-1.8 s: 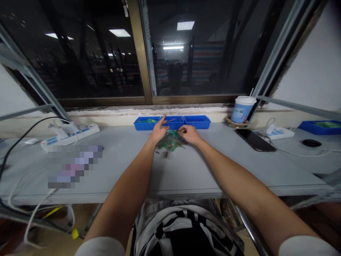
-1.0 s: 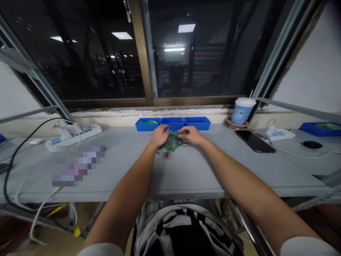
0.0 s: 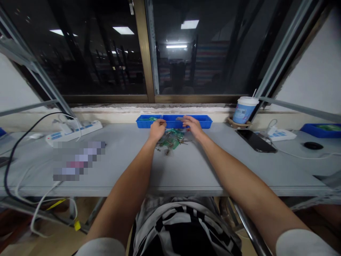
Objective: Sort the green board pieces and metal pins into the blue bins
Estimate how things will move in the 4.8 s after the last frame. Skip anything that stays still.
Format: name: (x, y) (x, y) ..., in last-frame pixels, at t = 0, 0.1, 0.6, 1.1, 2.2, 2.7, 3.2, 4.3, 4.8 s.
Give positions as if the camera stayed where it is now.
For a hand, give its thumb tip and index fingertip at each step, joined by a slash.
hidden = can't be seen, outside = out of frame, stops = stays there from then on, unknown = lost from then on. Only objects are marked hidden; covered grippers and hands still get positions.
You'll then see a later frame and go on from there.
small clear plastic bag: hidden hidden hidden hidden (174, 129) (174, 129) (184, 128) hidden hidden
left hand: (165, 124)/(166, 122) (165, 125)/(166, 123) (171, 137)/(171, 133) (166, 132)/(169, 131) (174, 132)/(172, 123) (173, 131)/(171, 122) (164, 128)/(166, 125) (166, 133)/(165, 132) (168, 132)/(167, 132)
right hand: (184, 124)/(182, 119) (182, 125)/(182, 117) (175, 137)/(175, 134) (168, 145)/(170, 135) (177, 128)/(174, 128) (177, 129)/(177, 128) (184, 118)/(184, 126) (171, 149)/(169, 136) (172, 139)/(174, 139)

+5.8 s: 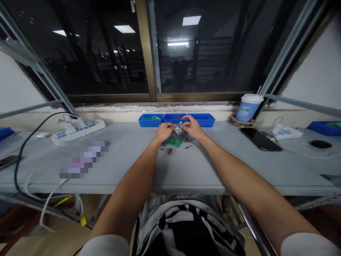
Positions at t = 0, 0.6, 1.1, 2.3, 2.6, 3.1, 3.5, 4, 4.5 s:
small clear plastic bag: (178, 130) (182, 118) hidden hidden hidden hidden hidden hidden hidden
small clear plastic bag: hidden hidden (177, 133) (175, 125) (181, 129) (180, 118) hidden hidden hidden
left hand: (176, 125)/(175, 130) (169, 127)/(171, 128) (177, 138)/(174, 137) (174, 127)/(172, 120) (168, 125)/(168, 121) (171, 131)/(170, 129) (175, 137)/(173, 138) (175, 123)/(173, 130) (174, 127)/(175, 127)
right hand: (180, 126)/(180, 122) (186, 119)/(184, 112) (180, 135)/(179, 131) (180, 127)/(180, 125) (184, 124)/(182, 125) (186, 121)/(182, 120) (180, 127)/(179, 129) (177, 129)/(178, 127) (178, 128)/(181, 128)

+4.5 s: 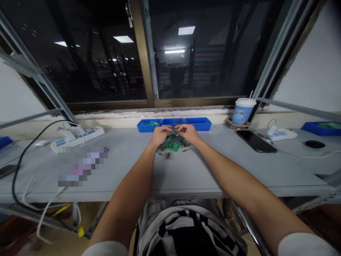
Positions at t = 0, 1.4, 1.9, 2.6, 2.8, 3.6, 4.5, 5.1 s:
small clear plastic bag: (174, 131) (177, 122) hidden hidden hidden hidden hidden hidden
small clear plastic bag: hidden hidden (171, 130) (175, 132) (175, 127) (180, 122) hidden hidden
left hand: (172, 132)/(173, 132) (166, 147)/(166, 143) (168, 129)/(169, 130) (174, 134)/(174, 133) (175, 132)/(171, 125) unknown
right hand: (175, 133)/(179, 132) (179, 135)/(178, 125) (173, 134)/(173, 129) (177, 132)/(176, 133) (178, 131)/(176, 125) (182, 133)/(184, 121) (175, 138)/(176, 140) (175, 131)/(175, 130)

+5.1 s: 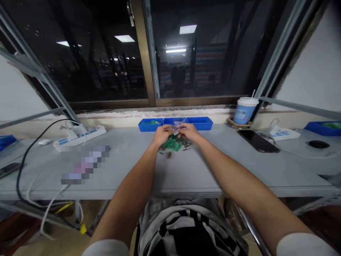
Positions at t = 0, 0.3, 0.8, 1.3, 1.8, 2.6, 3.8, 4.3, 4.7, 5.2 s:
small clear plastic bag: (175, 130) (175, 129) (175, 128) (176, 132) (183, 118) (178, 121) hidden hidden hidden hidden
left hand: (174, 131)/(174, 127) (176, 132)/(175, 131) (174, 129)/(171, 125) (175, 132)/(172, 125) (162, 128)/(163, 125) (163, 132)/(164, 128) (171, 138)/(172, 136) (171, 136)/(172, 134) (174, 131)/(174, 128) (177, 133)/(178, 131)
right hand: (176, 131)/(176, 130) (177, 130)/(177, 130) (176, 130)/(176, 125) (180, 130)/(178, 130) (184, 130)/(184, 117) (180, 135)/(183, 122) (177, 141)/(175, 137) (176, 134)/(179, 133) stops

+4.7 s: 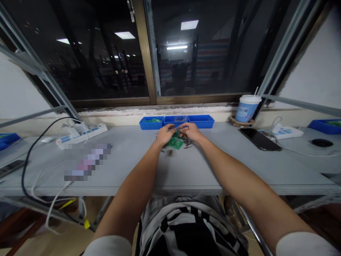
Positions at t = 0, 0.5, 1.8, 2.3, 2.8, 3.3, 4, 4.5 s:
small clear plastic bag: (177, 130) (178, 130) (179, 119) hidden hidden hidden hidden hidden
green circuit board in clear bag: hidden hidden (179, 134) (179, 134) (179, 134) (180, 128) (175, 127) (176, 129)
left hand: (175, 129)/(175, 126) (179, 131)/(179, 129) (169, 133)/(169, 130) (167, 133)/(169, 132) (171, 135)/(172, 135) (172, 134)/(172, 131) (172, 127)/(172, 125) (172, 127)/(169, 122)
right hand: (178, 130)/(180, 129) (179, 131)/(179, 130) (183, 128)/(182, 117) (182, 132)/(180, 130) (179, 131)/(181, 134) (184, 123)/(185, 125) (178, 126)/(183, 127) (178, 123)/(180, 125)

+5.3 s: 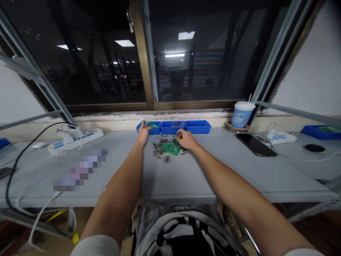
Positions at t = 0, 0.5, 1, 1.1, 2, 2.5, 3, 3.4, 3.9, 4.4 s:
green circuit board in clear bag: (173, 149) (173, 149) (170, 147) (169, 147) (172, 132) (173, 132) (173, 131) (174, 132) (152, 124) (150, 127)
left hand: (152, 128)/(146, 120) (153, 131)/(151, 126) (164, 134)/(164, 126) (165, 133)/(165, 126) (173, 135)/(170, 132) (170, 135)/(169, 133) (172, 134)/(169, 130) (170, 133)/(169, 127) (156, 129)/(151, 121) (150, 132)/(145, 124)
right hand: (176, 138)/(176, 135) (172, 144)/(175, 141) (171, 156)/(172, 146) (171, 154)/(170, 144) (174, 131)/(177, 129) (178, 132)/(178, 132) (176, 133)/(178, 132) (176, 132)/(180, 132) (176, 136)/(178, 134) (179, 139)/(178, 137)

